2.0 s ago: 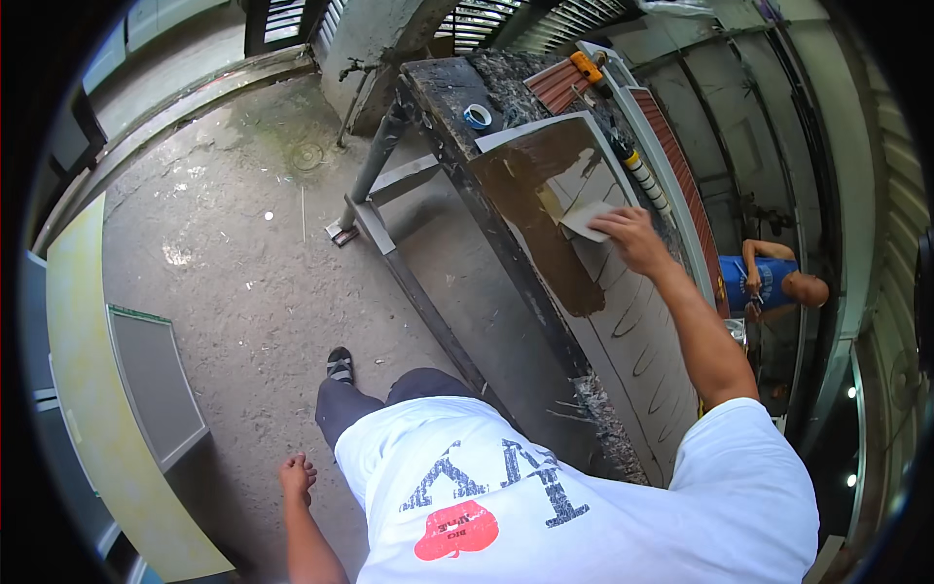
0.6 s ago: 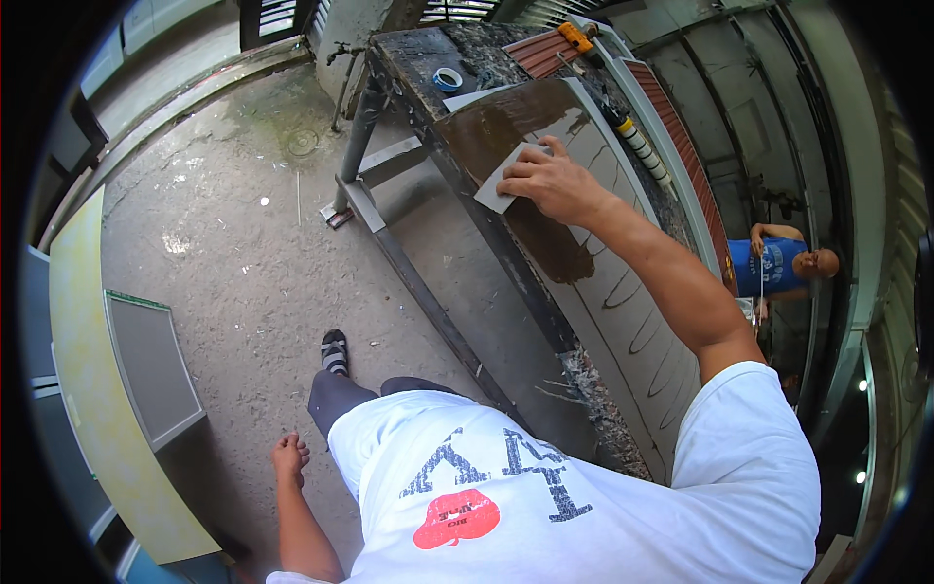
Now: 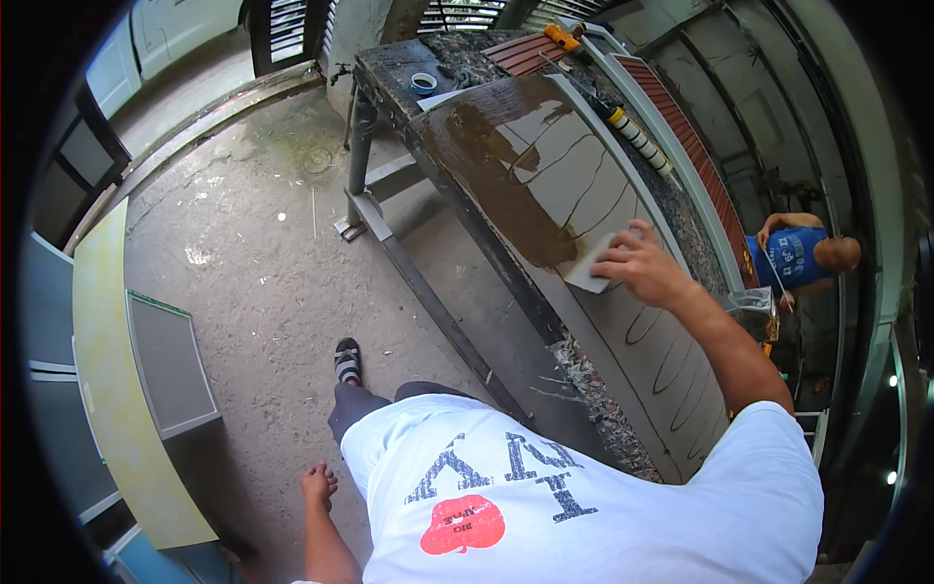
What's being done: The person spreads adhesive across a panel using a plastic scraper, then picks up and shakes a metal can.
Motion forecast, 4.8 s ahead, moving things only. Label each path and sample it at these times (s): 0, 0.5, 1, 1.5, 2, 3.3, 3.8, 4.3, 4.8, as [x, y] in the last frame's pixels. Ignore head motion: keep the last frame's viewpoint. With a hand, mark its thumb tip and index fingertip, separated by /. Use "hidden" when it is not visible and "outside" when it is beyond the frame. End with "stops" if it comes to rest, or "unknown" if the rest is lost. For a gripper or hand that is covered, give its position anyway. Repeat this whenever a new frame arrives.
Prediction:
blue and gray plastic scraper: [594, 266] [570, 136] [490, 106] [467, 125] [536, 201] [499, 124] [556, 192] [637, 278] [585, 111]
left hand: [320, 463]/[323, 467] [291, 435]/[295, 439] [279, 424]/[282, 427] [286, 434]/[289, 438] [309, 450]/[311, 451] [312, 397]/[315, 401] [310, 374]/[312, 379] [327, 415]/[327, 420] [371, 242]/[387, 251]
right hand: [616, 268]/[601, 266] [585, 143]/[569, 133] [516, 101]/[496, 103] [489, 117]/[473, 124] [561, 200]/[544, 202] [525, 127]/[507, 124] [582, 204]/[558, 204] [659, 284]/[642, 279] [601, 125]/[584, 115]

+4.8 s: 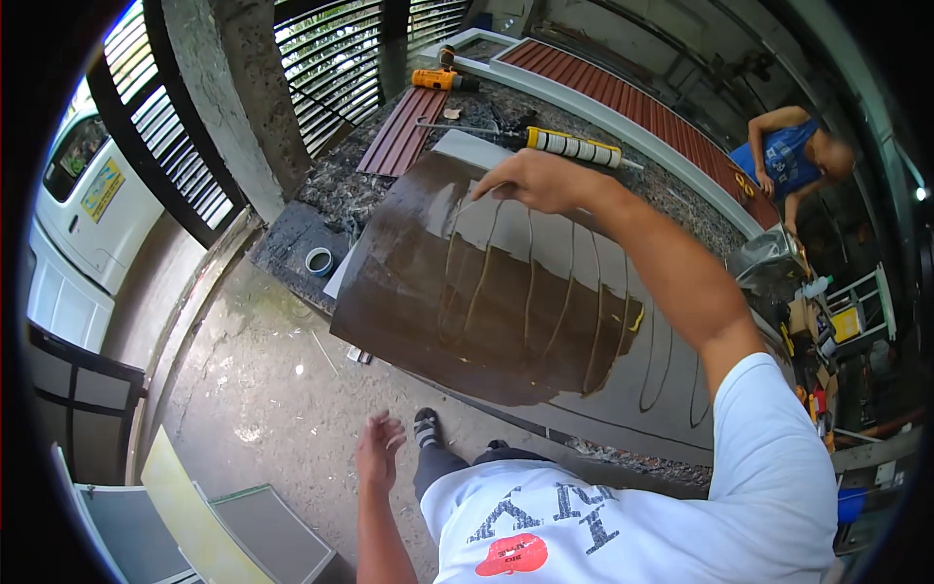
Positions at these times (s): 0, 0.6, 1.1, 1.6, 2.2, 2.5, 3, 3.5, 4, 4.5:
blue and gray plastic scraper: [480, 191] [495, 251] [637, 314] [668, 292] [556, 252] [446, 220] [577, 237] [665, 282] [632, 252] [465, 199]
long adhesive-coated panel: [598, 321] [598, 341] [599, 332] [609, 342] [590, 340] [605, 345] [615, 343] stops
left hand: [367, 419]/[386, 414] [342, 379]/[384, 371] [327, 372]/[374, 362] [319, 345]/[369, 350] [320, 342]/[348, 342] [330, 345]/[357, 346] [326, 343]/[353, 346] [322, 341]/[344, 344] [330, 346]/[353, 351] [329, 346]/[354, 348]
right hand: [507, 196]/[482, 197] [525, 253]/[499, 262] [656, 316]/[629, 314] [672, 284]/[673, 283] [556, 242]/[562, 248] [444, 212]/[452, 217] [579, 234]/[583, 233] [664, 267]/[669, 270] [627, 240]/[633, 242] [467, 206]/[471, 210]

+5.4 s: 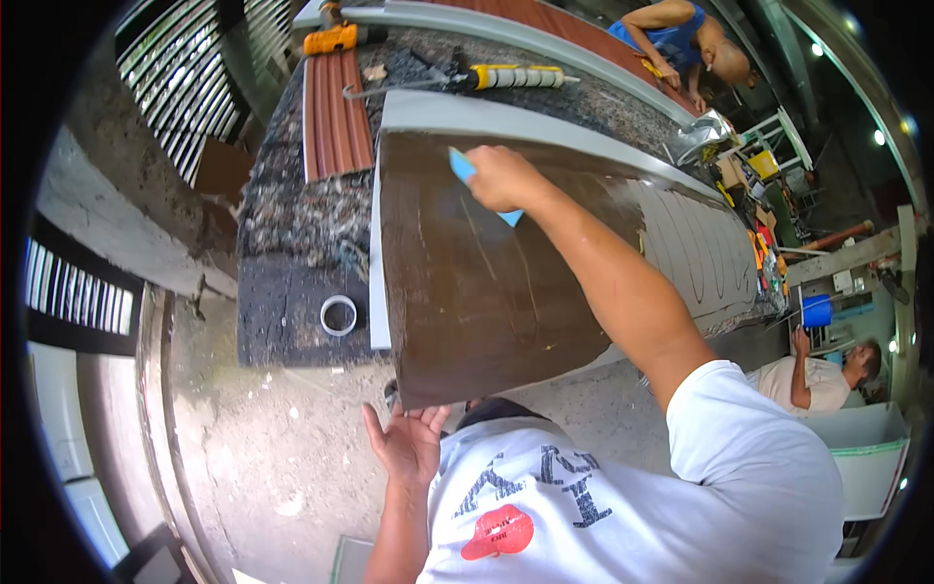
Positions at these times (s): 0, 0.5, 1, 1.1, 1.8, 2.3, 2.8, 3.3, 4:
blue and gray plastic scraper: [482, 185] [483, 296] [467, 326] [509, 343] [654, 284] [627, 274] [476, 309] [530, 302] [509, 314]
long adhesive-coated panel: [620, 263] [615, 262] [608, 262] [620, 256] [626, 248] [615, 243] stops
left hand: [363, 406]/[415, 384] [363, 430]/[406, 400] [361, 441]/[388, 402] [363, 439]/[388, 400] [368, 413]/[379, 368] [402, 449]/[398, 433] [555, 400]/[556, 396] [531, 439]/[528, 433] [544, 439]/[544, 435]
right hand: [482, 183]/[480, 182] [512, 282]/[487, 293] [492, 306]/[472, 318] [529, 327]/[514, 339] [669, 288]/[655, 296] [646, 255]/[630, 270] [497, 288]/[478, 300] [551, 283]/[526, 299] [532, 304]/[508, 315]

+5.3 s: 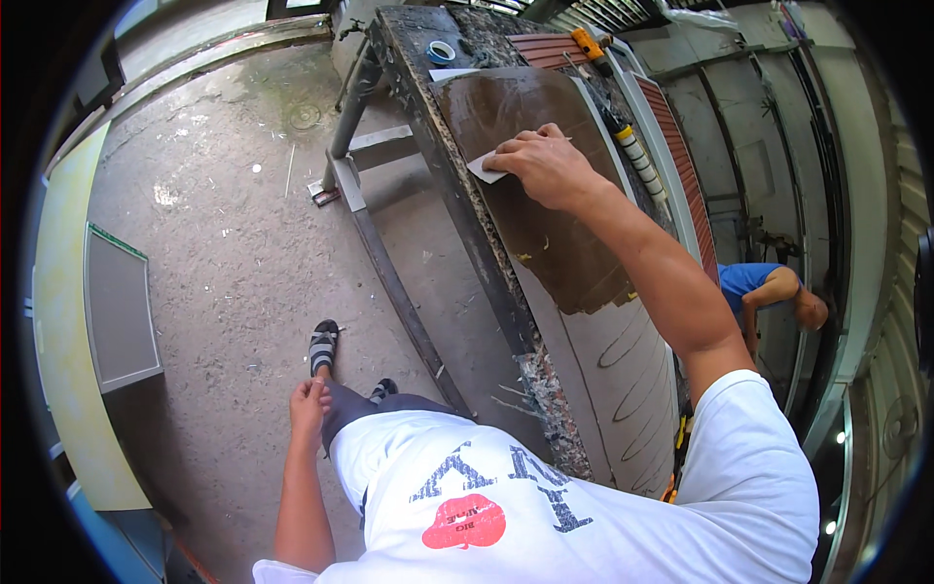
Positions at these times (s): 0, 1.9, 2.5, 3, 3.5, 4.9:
blue and gray plastic scraper: [490, 166] [495, 136] [527, 213] [594, 276] [554, 282] [586, 327]
left hand: [318, 382]/[321, 384] [294, 390]/[298, 393] [295, 393]/[299, 396] [295, 403]/[298, 407] [290, 406]/[294, 409] [283, 401]/[286, 407]
right hand: [518, 170]/[495, 167] [532, 137]/[502, 136] [537, 226]/[517, 221] [601, 287]/[580, 282] [556, 297]/[540, 289] [609, 329]/[583, 318]

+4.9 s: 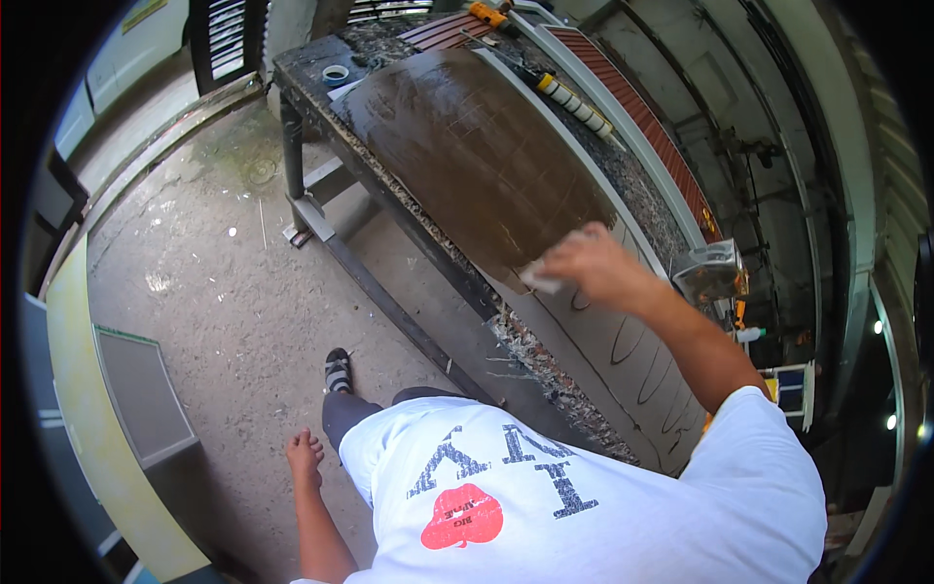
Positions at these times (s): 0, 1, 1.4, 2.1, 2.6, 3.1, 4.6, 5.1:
blue and gray plastic scraper: [544, 273] [503, 193] [556, 297] [692, 335] [691, 352] [683, 323] [645, 235] [688, 335]
long adhesive-coated panel: [569, 238] [569, 238] [569, 238] [569, 238] [569, 238] [569, 238] [569, 238] [553, 263]
left hand: [302, 428]/[307, 433] [268, 413]/[270, 416] [278, 433]/[279, 436] [283, 408]/[284, 411] [239, 247]/[241, 252] [268, 223]/[263, 230] [264, 190]/[265, 201] [356, 49]/[353, 60]
right hand: [569, 268]/[538, 265] [528, 201]/[500, 197] [561, 310]/[546, 307] [700, 356]/[700, 338] [698, 358]/[701, 349] [691, 320]/[688, 317] [647, 236]/[648, 230] [690, 331]/[691, 329]

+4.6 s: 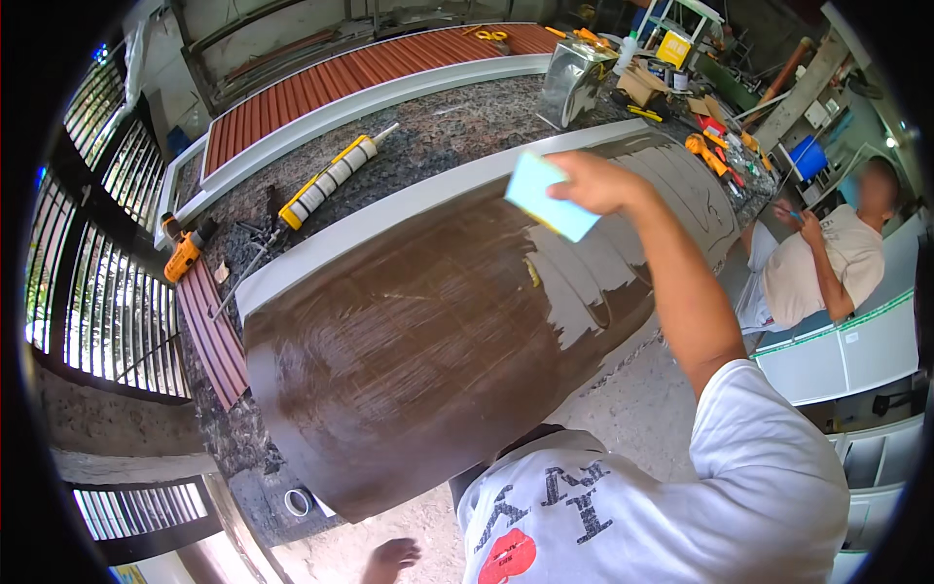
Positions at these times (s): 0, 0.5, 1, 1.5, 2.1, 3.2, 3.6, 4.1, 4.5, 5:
blue and gray plastic scraper: [552, 196] [640, 160] [628, 166] [547, 177] [514, 176] [612, 139] [606, 154] [480, 220] [478, 269] [372, 273]
left hand: [395, 545]/[402, 541] [241, 458]/[251, 455] [256, 452]/[264, 451] [268, 447]/[272, 457] [267, 445]/[273, 445] [488, 481]/[481, 460] [438, 497]/[455, 474] [440, 496]/[450, 474] [448, 500]/[459, 486] [451, 498]/[462, 481]
right hand: [556, 196]/[544, 186] [638, 157]/[633, 151] [610, 161]/[603, 156] [536, 178]/[529, 176] [513, 178]/[504, 170] [621, 131]/[610, 123] [611, 151]/[603, 143] [480, 213]/[480, 213] [499, 250]/[481, 266] [396, 249]/[377, 268]

